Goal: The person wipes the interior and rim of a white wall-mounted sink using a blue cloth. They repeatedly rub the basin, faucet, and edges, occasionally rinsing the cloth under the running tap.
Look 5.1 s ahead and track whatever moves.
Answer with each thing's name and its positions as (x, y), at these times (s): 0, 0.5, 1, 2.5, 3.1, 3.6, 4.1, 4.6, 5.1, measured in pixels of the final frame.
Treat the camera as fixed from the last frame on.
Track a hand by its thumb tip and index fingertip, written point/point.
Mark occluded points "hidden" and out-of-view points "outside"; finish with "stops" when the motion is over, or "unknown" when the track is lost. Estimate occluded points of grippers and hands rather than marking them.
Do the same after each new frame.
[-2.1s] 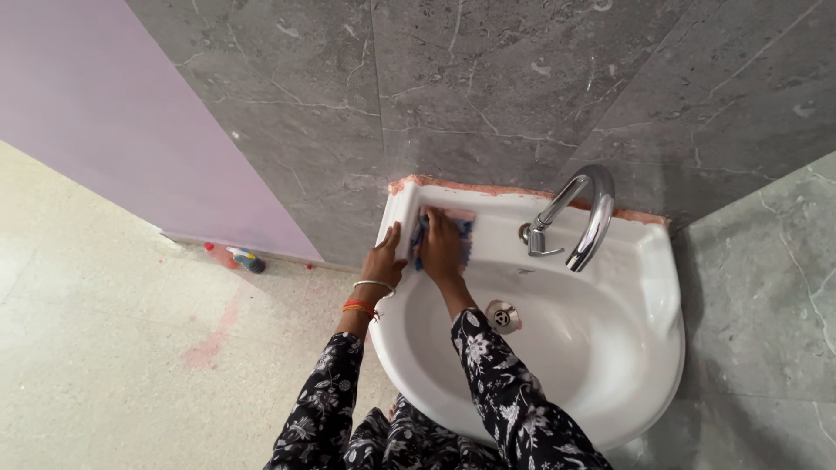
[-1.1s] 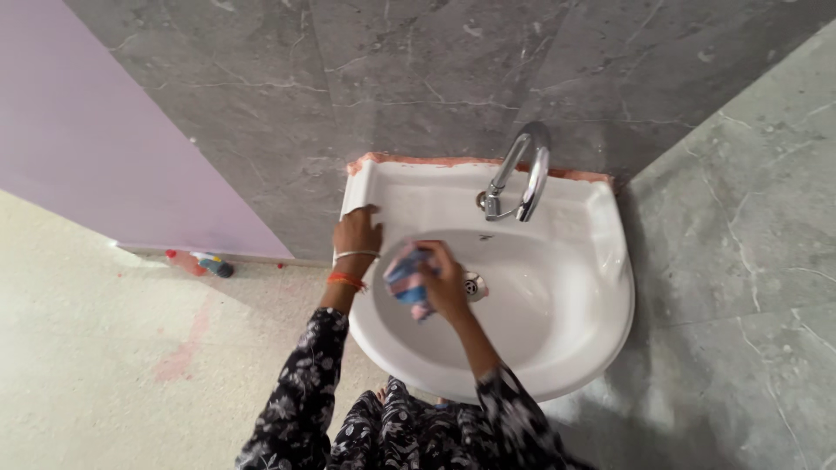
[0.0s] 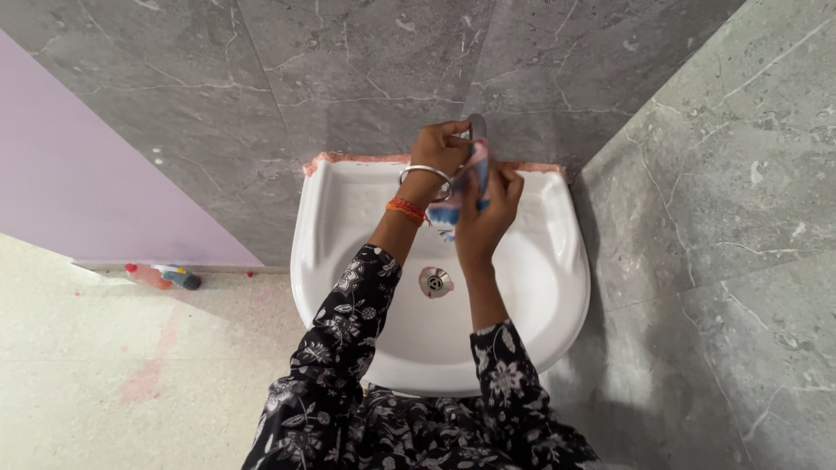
blue and pink cloth: (465, 192) (480, 168) (463, 212) (477, 153) (506, 163) (480, 144) (473, 135) (465, 130) (460, 119)
left hand: (476, 143)/(468, 121) (477, 143)/(468, 124) (476, 139)/(469, 122) (458, 189)/(463, 180) (459, 198)/(450, 176) (464, 201)/(454, 183) (465, 200)/(459, 180) (475, 197)/(464, 163) (480, 171)/(467, 124)
right hand: (472, 176)/(484, 158) (495, 151)/(501, 137) (472, 199)/(471, 176) (480, 137)/(467, 115) (448, 181)/(452, 177) (464, 116)/(459, 126) (461, 122)/(455, 129) (486, 99)/(470, 115) (485, 108)/(463, 115)

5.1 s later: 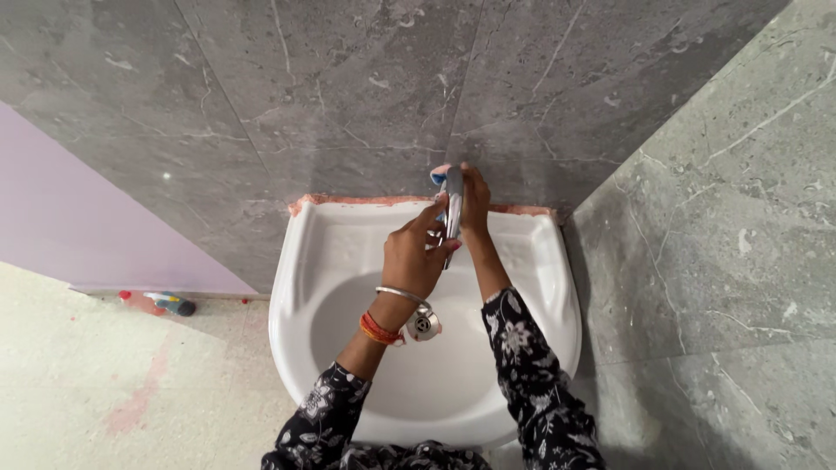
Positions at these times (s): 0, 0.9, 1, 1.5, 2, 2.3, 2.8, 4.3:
blue and pink cloth: (441, 176) (428, 192) (426, 195) (437, 183) (445, 180) (442, 181) (426, 210) (461, 260)
right hand: (468, 166)/(445, 173) (463, 193)/(454, 181) (461, 191)/(450, 181) (458, 182)/(462, 170) (435, 184)/(457, 163) (437, 181)/(455, 162) (454, 202)/(446, 203) (453, 236)/(446, 223)

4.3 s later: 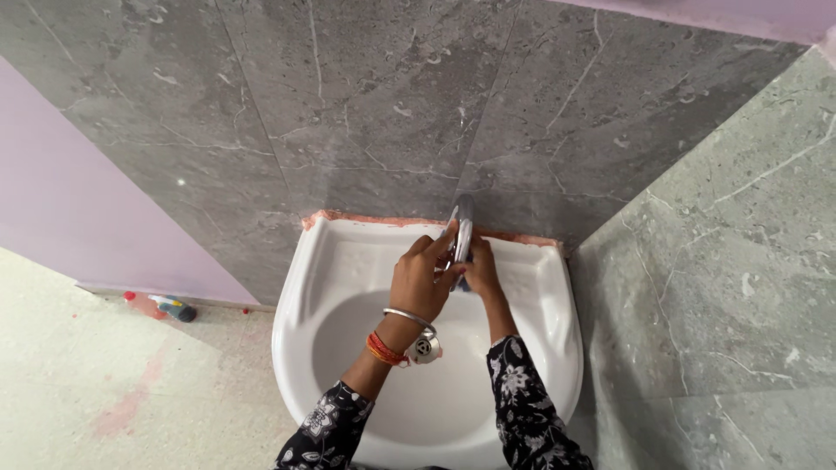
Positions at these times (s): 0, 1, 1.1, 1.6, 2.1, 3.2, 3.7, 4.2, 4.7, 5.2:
blue and pink cloth: (465, 281) (459, 291) (461, 294) (453, 301) (445, 308) (459, 298) (468, 282) (462, 284) (452, 283) (451, 283)
right hand: (459, 256)/(452, 243) (460, 258)/(456, 251) (461, 265)/(456, 257) (454, 271)/(453, 266) (453, 287)/(455, 280) (420, 276)/(406, 269) (471, 276)/(475, 263) (460, 277)/(447, 270) (434, 274)/(420, 270) (436, 278)/(422, 265)

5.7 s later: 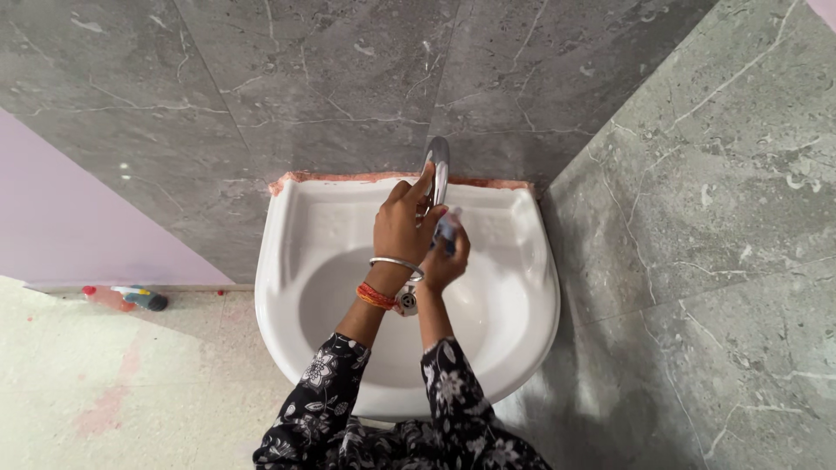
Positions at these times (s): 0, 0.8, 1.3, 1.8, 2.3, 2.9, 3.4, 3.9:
blue and pink cloth: (448, 230) (372, 242) (448, 215) (380, 233) (314, 250) (393, 381) (484, 357) (500, 358)
left hand: (446, 210)/(431, 162) (448, 207)/(432, 160) (447, 206)/(431, 159) (437, 212)/(429, 180) (433, 220)/(429, 198) (433, 228)/(430, 206) (373, 335)/(371, 313) (346, 361)/(347, 343)
right hand: (442, 232)/(448, 223) (395, 239)/(401, 228) (417, 204)/(399, 202) (389, 218)/(374, 208) (322, 270)/(308, 260) (403, 389)/(390, 383) (497, 365)/(477, 358) (512, 376)/(494, 356)

